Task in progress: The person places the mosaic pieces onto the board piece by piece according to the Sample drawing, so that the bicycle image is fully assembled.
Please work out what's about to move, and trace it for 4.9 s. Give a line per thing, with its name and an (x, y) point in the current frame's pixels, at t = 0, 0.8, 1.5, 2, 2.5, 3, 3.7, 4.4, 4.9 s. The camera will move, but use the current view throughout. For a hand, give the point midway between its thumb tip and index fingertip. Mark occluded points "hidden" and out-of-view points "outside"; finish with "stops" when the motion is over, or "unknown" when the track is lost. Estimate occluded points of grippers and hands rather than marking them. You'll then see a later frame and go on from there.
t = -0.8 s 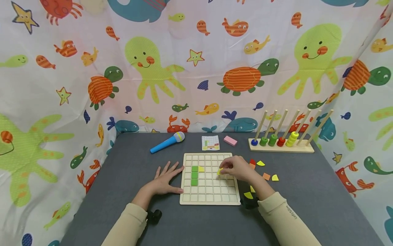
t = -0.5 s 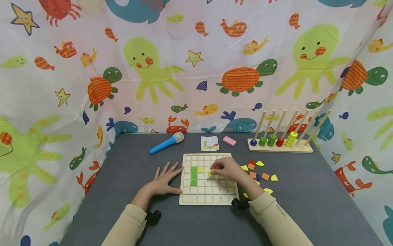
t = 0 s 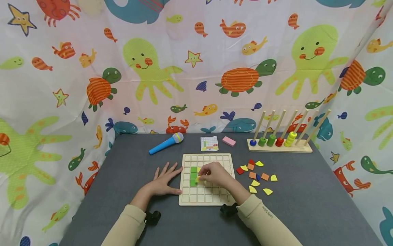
yellow quarter-circle mosaic piece: (198, 180) (186, 189) stops
yellow quarter-circle mosaic piece: (247, 195) (247, 195) (247, 195) (247, 195) (247, 195) (247, 195) (247, 195) (234, 175) (223, 171)
right hand: (200, 177) (188, 185) (188, 187) (203, 177) (217, 175) (234, 179) (248, 196) (232, 177) (222, 174)

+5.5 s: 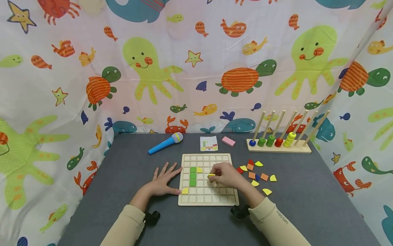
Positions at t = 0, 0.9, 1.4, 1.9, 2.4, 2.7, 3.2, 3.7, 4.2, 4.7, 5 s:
yellow quarter-circle mosaic piece: (212, 176) (190, 183) (192, 190) stops
right hand: (210, 178) (192, 183) (194, 188) (194, 189) (195, 190) (200, 184) (221, 178) (235, 181) (249, 186) (253, 192) (252, 191)

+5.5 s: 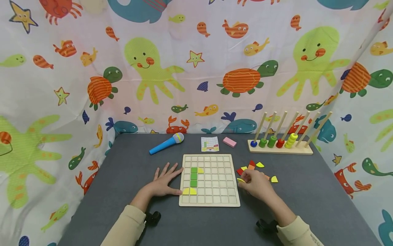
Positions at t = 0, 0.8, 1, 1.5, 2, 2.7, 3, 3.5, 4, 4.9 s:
yellow quarter-circle mosaic piece: (241, 180) (214, 177) (209, 178) (195, 186) (187, 197) stops
right hand: (240, 182) (213, 179) (207, 179) (196, 185) (188, 195) (189, 194) (192, 191) (207, 180) (223, 174) (253, 175)

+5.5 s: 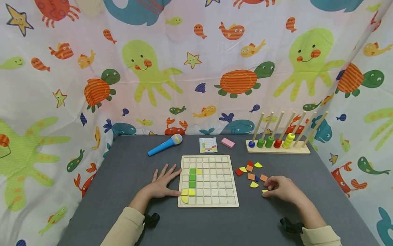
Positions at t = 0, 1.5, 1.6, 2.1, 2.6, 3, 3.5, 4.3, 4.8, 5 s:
yellow quarter-circle mosaic piece: (265, 192) (233, 178) (230, 179) (209, 188) (195, 198) (191, 199) stops
right hand: (264, 189) (233, 179) (230, 179) (211, 185) (197, 194) (195, 196) (195, 195) (220, 181) (243, 169) (248, 167)

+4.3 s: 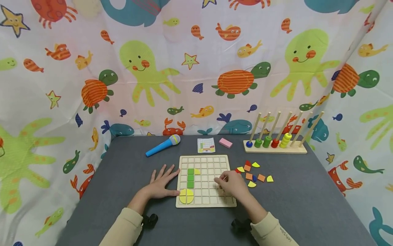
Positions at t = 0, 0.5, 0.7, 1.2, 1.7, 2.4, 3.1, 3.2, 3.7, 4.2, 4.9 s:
orange square mosaic piece: (247, 168) (247, 168) (247, 168) (247, 168) (247, 167) (247, 168) (231, 169) (228, 170) (216, 179) (201, 188) (198, 192)
right hand: (218, 181) (241, 169) (246, 167) (249, 168) (249, 168) (249, 169) (233, 168) (230, 169) (217, 177) (203, 185) (199, 189)

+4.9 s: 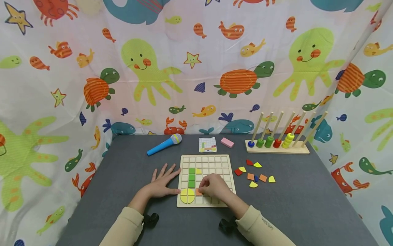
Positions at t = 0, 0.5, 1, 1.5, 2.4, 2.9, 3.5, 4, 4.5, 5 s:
orange square mosaic piece: (251, 176) (251, 176) hidden hidden (251, 176) (246, 174) (231, 175) (217, 185) (211, 191) (207, 191)
right hand: (200, 189) (206, 185) (224, 176) (240, 172) (250, 176) (246, 173) (231, 175) (218, 183) (211, 188) (207, 189)

